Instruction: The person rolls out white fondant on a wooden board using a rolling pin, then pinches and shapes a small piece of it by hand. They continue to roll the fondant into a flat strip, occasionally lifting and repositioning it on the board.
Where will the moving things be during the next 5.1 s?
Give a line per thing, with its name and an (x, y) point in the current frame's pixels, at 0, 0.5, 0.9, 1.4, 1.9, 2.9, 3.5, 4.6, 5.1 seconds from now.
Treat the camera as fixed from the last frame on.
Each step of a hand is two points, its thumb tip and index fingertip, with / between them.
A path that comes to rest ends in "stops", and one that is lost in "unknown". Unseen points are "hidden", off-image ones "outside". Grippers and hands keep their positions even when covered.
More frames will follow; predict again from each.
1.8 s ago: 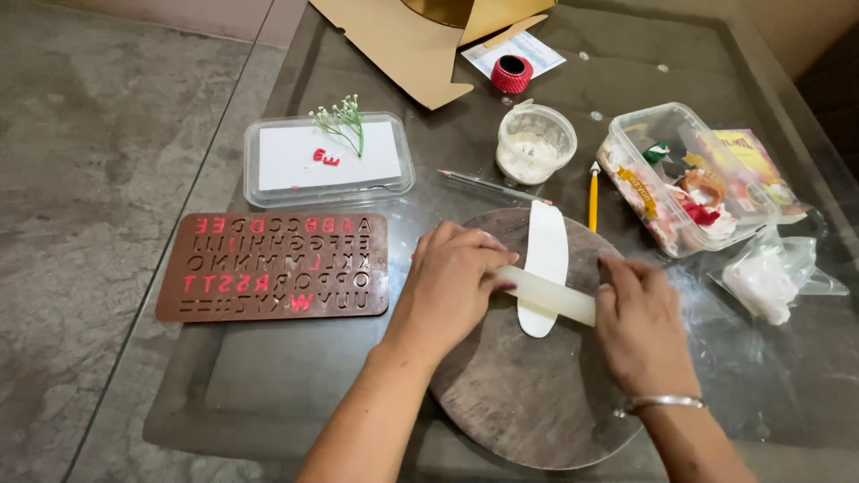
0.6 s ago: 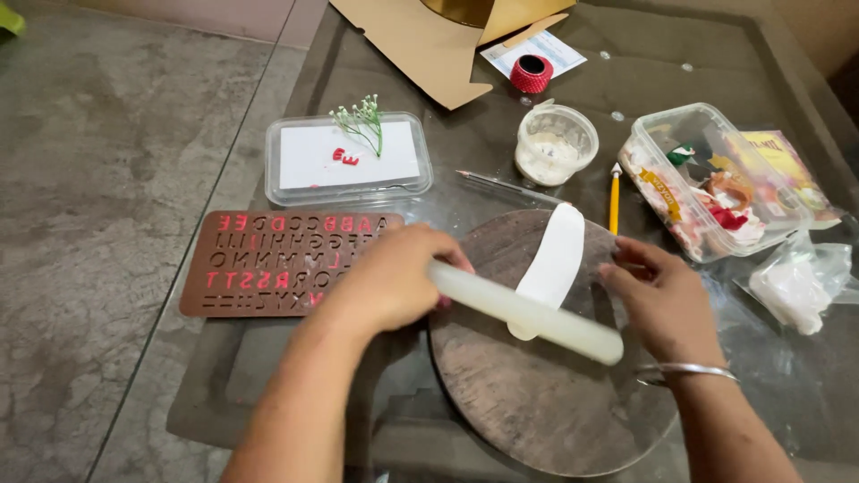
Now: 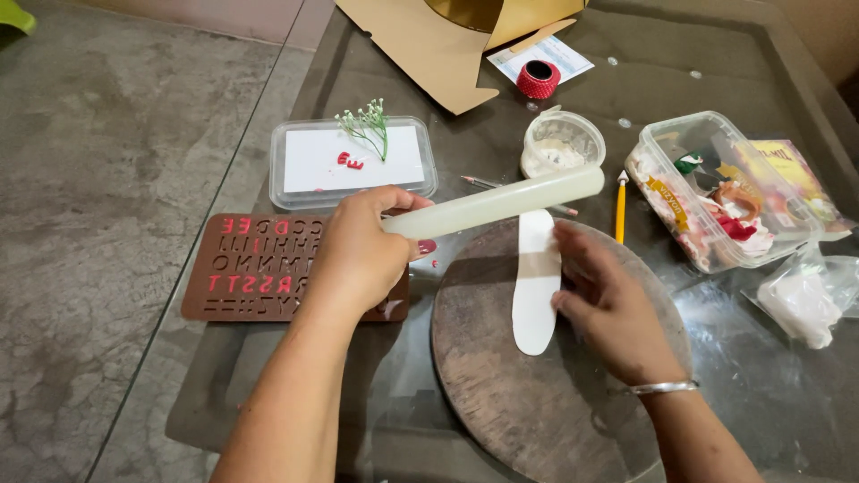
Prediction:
translucent white rolling pin: (486, 207) (485, 198) (500, 211) (498, 210) (507, 217) (509, 222) (514, 221) (536, 297) (515, 265)
white fondant strip: (536, 282) (481, 315) (584, 354) (559, 332) (546, 328) (595, 335) (548, 330) (558, 339) (558, 339)
left hand: (413, 246)/(426, 213) (415, 248)/(422, 213) (427, 258)/(438, 224) (425, 257)/(440, 221) (445, 258)/(445, 225) (435, 250)/(451, 228) (439, 253)/(453, 229) (467, 299)/(481, 281) (464, 242)/(450, 225)
right hand: (556, 297)/(557, 227) (477, 331)/(466, 286) (577, 296)/(589, 269) (540, 366)/(526, 278) (516, 333)/(524, 312) (639, 305)/(642, 261) (538, 347)/(556, 310) (582, 297)/(573, 265) (562, 253)/(565, 251)

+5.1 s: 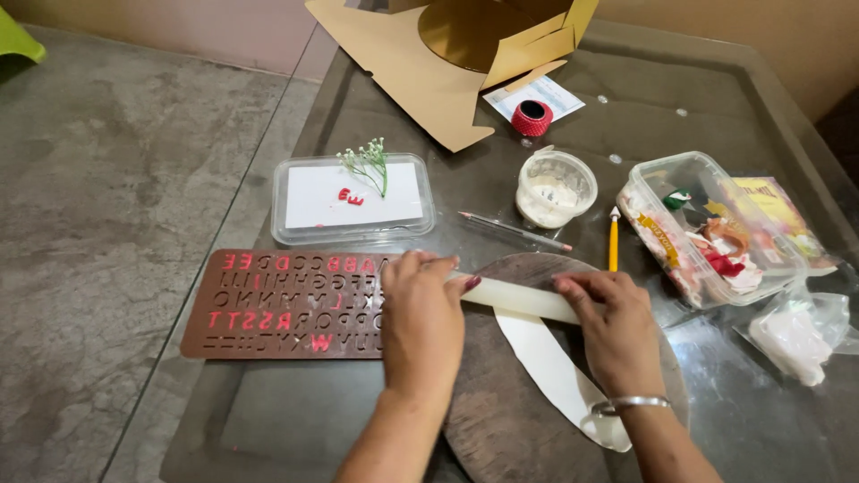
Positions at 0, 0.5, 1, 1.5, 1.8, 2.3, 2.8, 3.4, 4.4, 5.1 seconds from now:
translucent white rolling pin: (517, 298) (515, 327) (571, 384) (545, 338) (540, 324) (531, 301) (541, 277) (530, 226) (573, 315) (584, 385)
white fondant strip: (553, 369) (553, 369) (591, 402) (583, 388) (578, 383) (578, 383) (578, 383) (580, 389) (581, 358) (581, 358)
left hand: (467, 277)/(454, 260) (472, 354)/(457, 326) (504, 395)/(499, 383) (508, 327)/(490, 328) (493, 330)/(483, 301) (501, 308)/(487, 280) (509, 282)/(479, 298) (482, 249)/(462, 269) (529, 315)/(504, 318) (528, 381)/(523, 382)
right hand: (562, 286)/(565, 284) (577, 313)/(564, 280) (631, 384)/(598, 346) (564, 345)/(555, 312) (566, 314)/(562, 288) (552, 301)/(556, 279) (533, 310)/(550, 256) (528, 328)/(537, 295) (628, 273)/(628, 260) (622, 354)/(623, 362)

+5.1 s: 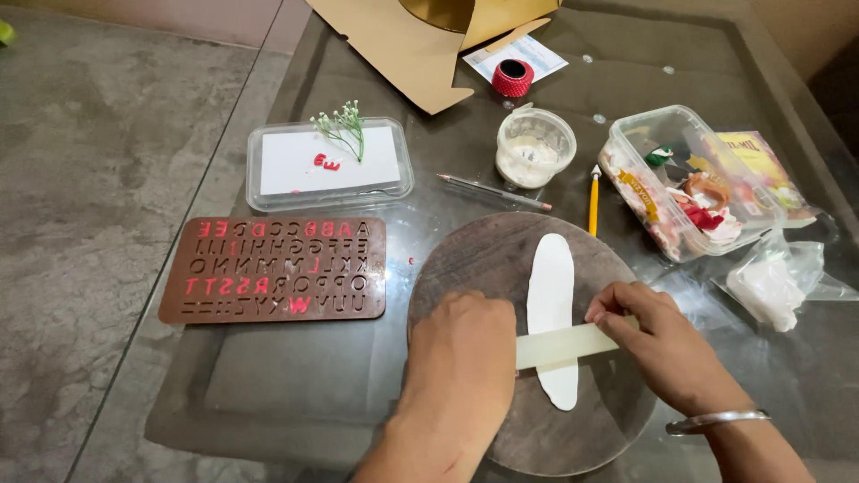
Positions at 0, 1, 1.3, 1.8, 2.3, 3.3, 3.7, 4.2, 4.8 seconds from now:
translucent white rolling pin: (557, 346) (554, 330) (494, 269) (492, 261) (488, 286) (506, 335) (521, 356) (522, 348) (453, 218)
white fondant strip: (552, 319) (552, 319) (553, 324) (522, 303) (509, 290) stops
left hand: (498, 342)/(494, 344) (496, 378)/(494, 362) (460, 336)/(434, 311) (461, 332)/(430, 309) (405, 314)/(410, 298) (427, 331)/(426, 323) (443, 352)/(444, 352) (437, 346)/(436, 332) (395, 268)/(389, 250)
right hand: (597, 316)/(599, 324) (604, 335)/(621, 322) (548, 376)/(535, 270) (525, 372)/(545, 255) (559, 260)/(570, 220) (551, 344)/(551, 335) (559, 373)/(548, 365) (564, 377)/(573, 357) (568, 249)/(600, 232)

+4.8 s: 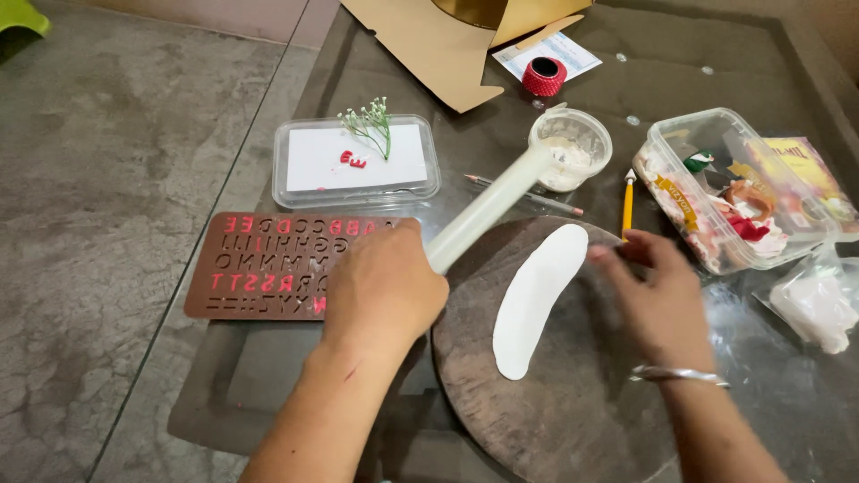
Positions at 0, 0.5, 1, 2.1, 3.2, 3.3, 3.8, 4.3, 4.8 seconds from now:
translucent white rolling pin: (478, 217) (468, 197) (471, 205) (509, 272) (517, 306) (516, 313) (491, 349) (477, 367) (486, 345)
white fondant strip: (536, 298) (488, 320) (509, 309) (484, 292) stops
left hand: (417, 267)/(411, 248) (426, 265)/(401, 246) (426, 262)/(402, 245) (418, 277)/(423, 263) (446, 294)/(452, 276) (448, 292)/(449, 282) (421, 302)/(426, 311) (398, 329)/(413, 322) (419, 317)/(438, 310)
right hand: (595, 252)/(628, 235) (460, 361)/(496, 240) (505, 344)/(491, 251) (635, 253)/(628, 248) (557, 296)/(567, 303) (559, 309)/(564, 315) (528, 384)/(552, 375) (522, 418)/(547, 399) (508, 403)/(515, 352)

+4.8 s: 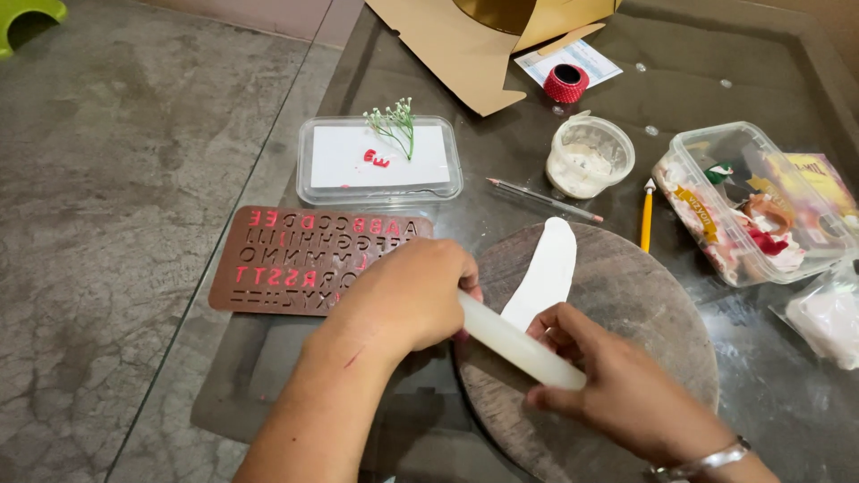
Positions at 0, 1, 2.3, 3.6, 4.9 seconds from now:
translucent white rolling pin: (513, 343) (615, 224) (632, 259) (653, 260) (669, 261)
white fondant strip: (544, 286) (577, 310) (558, 310) (554, 310) (571, 350)
left hand: (449, 312)/(467, 306) (540, 339)/(595, 267) (505, 292)/(488, 265) (492, 289)/(459, 274) (501, 292)/(457, 286)
right hand: (532, 401)/(538, 351) (610, 277)/(625, 245) (626, 309)/(631, 289) (652, 300)/(674, 269) (666, 295)/(688, 279)

